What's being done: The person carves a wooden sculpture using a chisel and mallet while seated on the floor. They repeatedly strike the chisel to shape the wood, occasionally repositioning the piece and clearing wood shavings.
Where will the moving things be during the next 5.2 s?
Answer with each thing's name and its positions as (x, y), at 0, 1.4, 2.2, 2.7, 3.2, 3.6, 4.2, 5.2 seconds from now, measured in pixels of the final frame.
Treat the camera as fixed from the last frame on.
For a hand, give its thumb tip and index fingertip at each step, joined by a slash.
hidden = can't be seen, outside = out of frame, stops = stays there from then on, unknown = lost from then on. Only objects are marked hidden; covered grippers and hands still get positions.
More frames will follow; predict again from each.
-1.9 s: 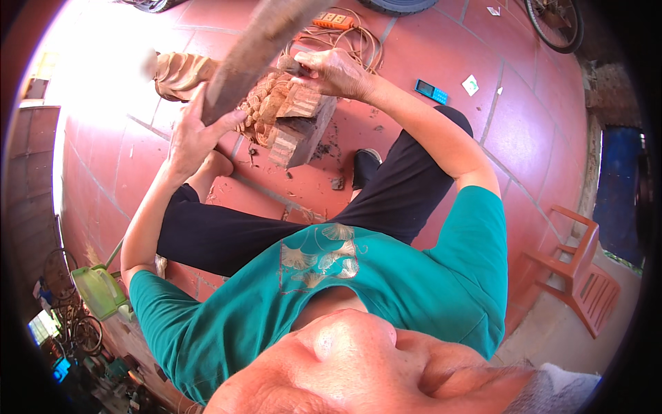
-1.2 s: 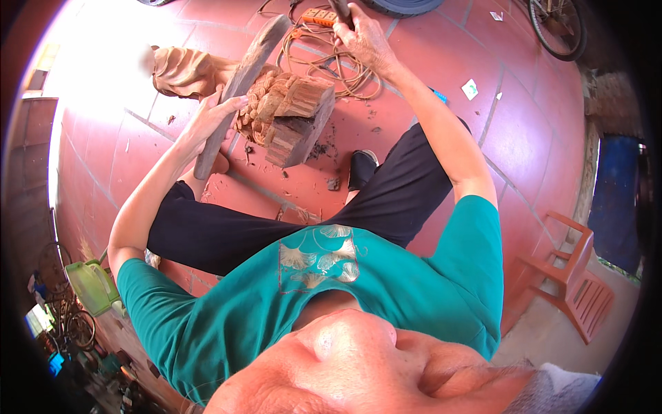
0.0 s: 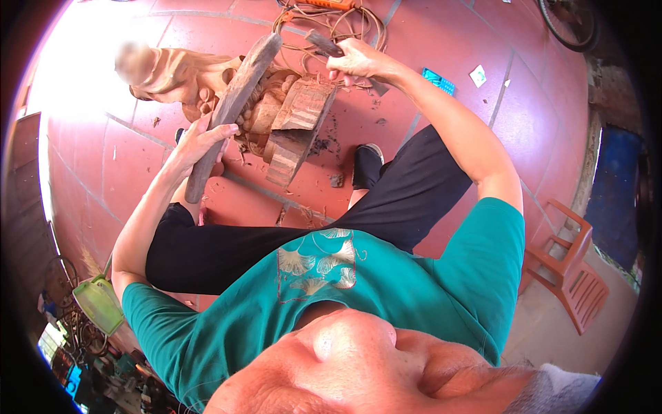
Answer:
long wooden mallet: (230, 112) (230, 108) (229, 110) (230, 109) (228, 107) (223, 108) (199, 122) (214, 114)
wood-handled chisel: (346, 60) (328, 61) (330, 70) (347, 46) (339, 69) (351, 66) (360, 59) (349, 52)
left hand: (236, 125)/(229, 125) (237, 126)/(230, 124) (235, 129)/(229, 124) (235, 128)/(230, 123) (231, 131)/(228, 126) (229, 131)/(225, 128) (218, 150)/(209, 142) (231, 131)/(226, 133)
right hand: (326, 65)/(331, 69) (309, 76)/(311, 68) (329, 77)/(335, 73) (336, 57)/(343, 55) (331, 79)/(326, 77) (341, 74)/(335, 71) (341, 55)/(339, 57) (344, 32)/(340, 35)

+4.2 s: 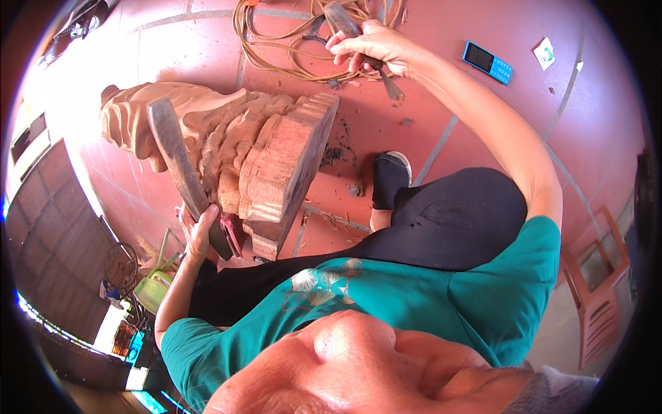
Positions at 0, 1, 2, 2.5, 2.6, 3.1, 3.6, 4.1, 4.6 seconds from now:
long wooden mallet: (185, 178) (192, 178) (204, 169) (202, 179) (200, 187) (180, 227) (228, 217) (226, 221) (192, 249)
wood-handled chisel: (362, 46) (335, 48) (342, 48) (330, 60) (325, 71) (318, 68) (326, 73) (271, 59) (179, 170)
carved wooden sculpture: (223, 143) (223, 143) (214, 166) (205, 178) (201, 175) (203, 166) (207, 181) (190, 295) (190, 295)
left hand: (211, 205)/(204, 189) (213, 195)/(212, 189) (217, 179)/(213, 160) (216, 191)/(214, 174) (215, 198)/(212, 188) (191, 228)/(195, 225) (256, 229)/(249, 220) (252, 232)/(245, 223) (223, 268)/(212, 248)
right hand: (330, 48)/(331, 46) (317, 20)/(316, 22) (323, 44)/(324, 33) (288, 63)/(294, 58) (285, 78)/(291, 75) (293, 89)/(294, 85) (293, 89)/(297, 85) (229, 71)/(229, 60) (186, 206)/(175, 178)

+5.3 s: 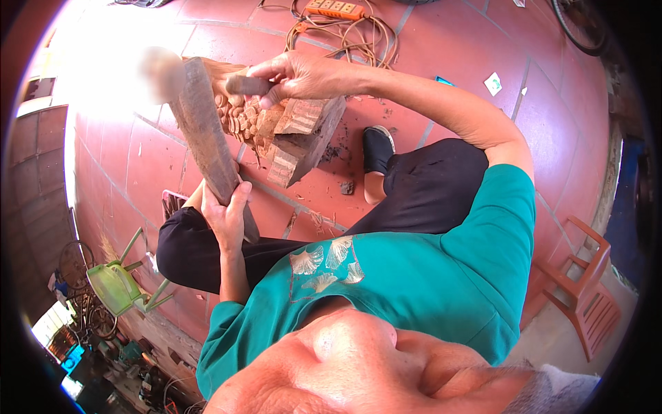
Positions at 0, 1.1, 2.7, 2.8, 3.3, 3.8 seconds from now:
long wooden mallet: (210, 150) (196, 152) (241, 150) (237, 150) (229, 145) (207, 148)
wood-handled chisel: (259, 87) (256, 95) (279, 80) (276, 81) (280, 68) (273, 86)
left hand: (245, 181)/(232, 173) (249, 189)/(229, 176) (261, 187)/(244, 170) (260, 187)/(243, 171) (258, 182)/(240, 164) (255, 178)/(238, 165)
right hand: (261, 110)/(243, 97) (264, 115)/(247, 101) (274, 100)/(260, 85) (274, 100)/(261, 87) (280, 90)/(261, 69) (277, 102)/(264, 87)

